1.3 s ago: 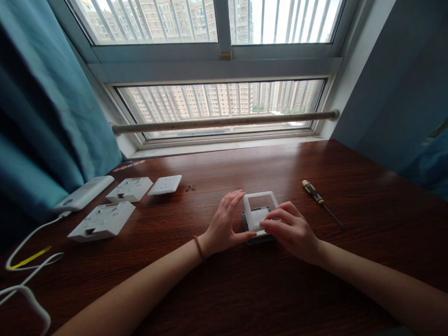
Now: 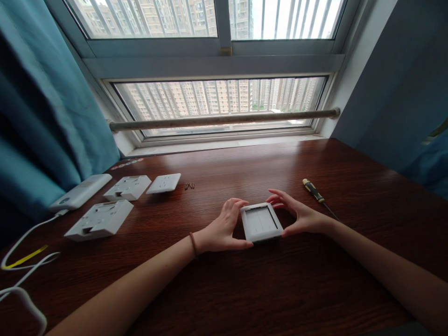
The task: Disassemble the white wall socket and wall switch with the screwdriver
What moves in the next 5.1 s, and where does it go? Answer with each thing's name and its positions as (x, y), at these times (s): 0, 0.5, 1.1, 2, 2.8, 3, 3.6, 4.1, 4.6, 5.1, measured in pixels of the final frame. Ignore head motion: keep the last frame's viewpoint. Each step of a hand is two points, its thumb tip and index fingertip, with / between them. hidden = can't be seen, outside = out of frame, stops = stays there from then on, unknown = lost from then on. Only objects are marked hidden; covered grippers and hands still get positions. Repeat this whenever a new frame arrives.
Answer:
white square switch cover frame: (261, 222) (261, 223) (261, 223) (262, 238) (259, 241) (264, 224) (260, 226) (173, 211) (149, 212) (147, 213)
white rocker wall switch body: (261, 223) (261, 223) (261, 223) (262, 237) (259, 241) (265, 222) (262, 224) (173, 209) (149, 210) (147, 211)
left hand: (252, 247)/(252, 205) (252, 250)/(253, 209) (250, 246)/(249, 206) (250, 216)/(245, 223) (253, 216)/(249, 225) (247, 207)/(251, 215) (257, 224)/(262, 221) (167, 216)/(168, 211) (143, 218)/(141, 212) (143, 220)/(141, 218)
right hand: (284, 237)/(271, 191) (285, 239)/(269, 193) (280, 228)/(269, 196) (269, 217)/(274, 222) (268, 222)/(270, 227) (273, 210)/(275, 217) (277, 211)/(277, 216) (279, 208)/(276, 212) stops

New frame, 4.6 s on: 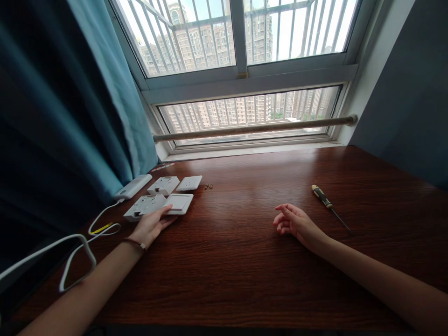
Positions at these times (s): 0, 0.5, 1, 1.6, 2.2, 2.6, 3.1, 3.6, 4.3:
black and yellow screwdriver: (327, 203) (327, 203) (327, 203) (327, 203) (327, 203) (320, 194) (260, 240) (201, 199) (199, 197)
left hand: (173, 208)/(172, 204) (173, 210)/(172, 208) (171, 210)/(171, 209) (170, 210)/(170, 209) (161, 228)/(158, 224) (230, 227)/(234, 216) (250, 252)/(253, 245) (203, 206)/(199, 209) (202, 204)/(197, 208)

